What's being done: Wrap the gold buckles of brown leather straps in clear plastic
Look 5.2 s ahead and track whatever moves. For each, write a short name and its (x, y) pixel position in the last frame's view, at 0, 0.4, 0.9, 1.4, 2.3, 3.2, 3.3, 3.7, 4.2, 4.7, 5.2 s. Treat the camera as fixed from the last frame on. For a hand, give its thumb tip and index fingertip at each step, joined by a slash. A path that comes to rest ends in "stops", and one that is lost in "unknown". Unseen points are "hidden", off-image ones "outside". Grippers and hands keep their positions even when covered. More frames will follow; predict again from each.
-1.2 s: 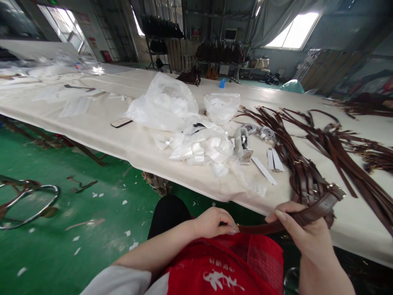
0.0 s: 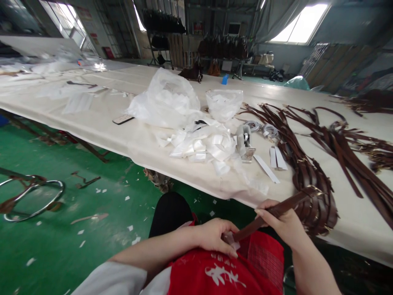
brown leather strap with gold buckle: (270, 214) (270, 212) (254, 211) (265, 208) (271, 206) (268, 208) (262, 205) (262, 214) (270, 213) (258, 210) (254, 217)
clear plastic sleeve: (232, 241) (228, 231) (231, 226) (231, 226) (230, 225) (235, 219) (233, 219) (234, 227) (232, 224) (238, 222) (234, 234)
left hand: (238, 267)/(240, 242) (236, 251)/(236, 229) (240, 244)/(238, 222) (243, 235)/(240, 225) (248, 222)/(242, 222) (250, 231)/(244, 222) (245, 231)/(239, 224) (245, 241)/(242, 228) (243, 215)/(238, 227) (246, 211)/(242, 225) (243, 231)/(244, 230)
right hand: (255, 211)/(257, 214) (247, 210)/(247, 213) (264, 201)/(251, 205) (255, 207)/(244, 207) (250, 209)/(252, 206) (268, 205)/(259, 206) (279, 201)/(270, 209) (265, 201)/(263, 208) (274, 202)/(272, 206) (254, 204)/(254, 208) (251, 211)/(250, 218)

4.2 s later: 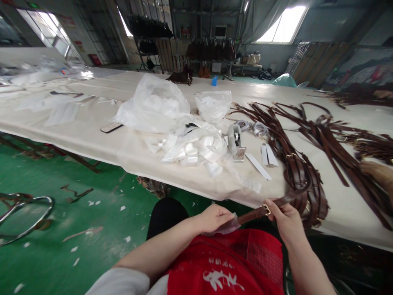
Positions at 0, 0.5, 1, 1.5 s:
brown leather strap with gold buckle: (263, 211) (251, 210) (248, 217) (250, 214)
clear plastic sleeve: (227, 226) (232, 224) (230, 236) (234, 226)
left hand: (236, 216)/(234, 228) (239, 211)/(237, 226) (237, 232)/(239, 231) (232, 220)/(238, 227)
right hand: (265, 200)/(265, 204) (246, 204)/(248, 207) (244, 211)/(244, 218) (245, 210)/(246, 214)

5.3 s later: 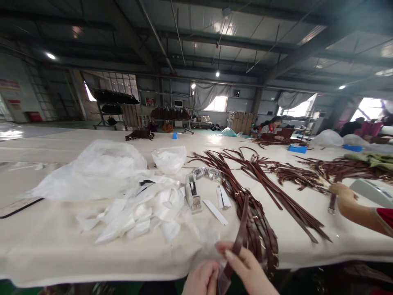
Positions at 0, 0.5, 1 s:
brown leather strap with gold buckle: (238, 242) (232, 251) (222, 242)
right hand: (234, 245)/(225, 244) (234, 229)/(229, 230) (226, 210)/(218, 215)

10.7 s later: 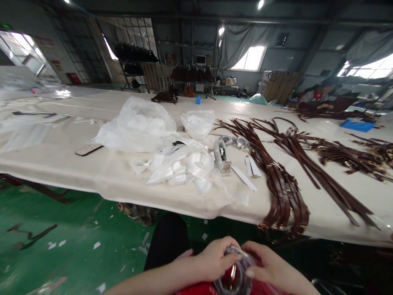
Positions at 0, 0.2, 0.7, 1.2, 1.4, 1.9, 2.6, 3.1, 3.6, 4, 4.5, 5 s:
brown leather strap with gold buckle: (233, 275) (242, 270) (223, 273) (228, 270) (229, 270) (229, 269) (227, 276) (237, 259) (237, 257) (237, 256) (229, 268) (228, 269)
clear plastic sleeve: (235, 266) (252, 261) (234, 265) (230, 263) (232, 259) (230, 261) (229, 266) (239, 258) (239, 256) (240, 255) (234, 262) (232, 265)
white paper strip: (244, 178) (244, 178) (244, 178) (244, 178) (244, 178) (244, 178) (244, 178) (242, 177) (243, 171) (241, 179) (265, 166) (250, 243)
left hand: (240, 258)/(241, 254) (245, 259)/(243, 251) (229, 250)/(231, 250) (233, 254)/(232, 239) (237, 259)/(233, 238) (237, 253)/(233, 241) (235, 256)/(234, 251) (238, 247)/(241, 257) unknown

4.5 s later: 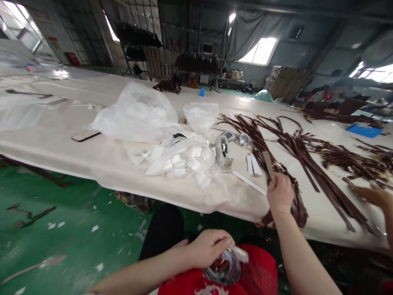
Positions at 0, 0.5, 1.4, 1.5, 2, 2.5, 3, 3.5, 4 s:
brown leather strap with gold buckle: (224, 265) (223, 266) (221, 265) (221, 266) (217, 269) (222, 273) (226, 280) (227, 276) (230, 280)
clear plastic sleeve: (230, 260) (228, 262) (226, 260) (226, 261) (221, 258) (227, 276) (230, 280) (233, 273) (236, 277)
white paper strip: (268, 166) (244, 243) (227, 279) (228, 281) (230, 253) (234, 262) (241, 258) (237, 251) (236, 253)
left hand: (232, 240)/(236, 247) (230, 235)/(235, 247) (227, 236)/(231, 245) (226, 235)/(230, 244) (228, 236)/(233, 246) (233, 243)/(232, 257) (237, 250)/(229, 264) (231, 246)/(227, 252) (237, 260)/(230, 243)
right hand: (273, 179)/(270, 176) (265, 240)/(252, 239) outside/(232, 283) (246, 294)/(232, 282) (233, 269)/(223, 269) (240, 250)/(238, 253) (234, 236)/(235, 252) (236, 243)/(238, 257) (236, 253)/(240, 258)

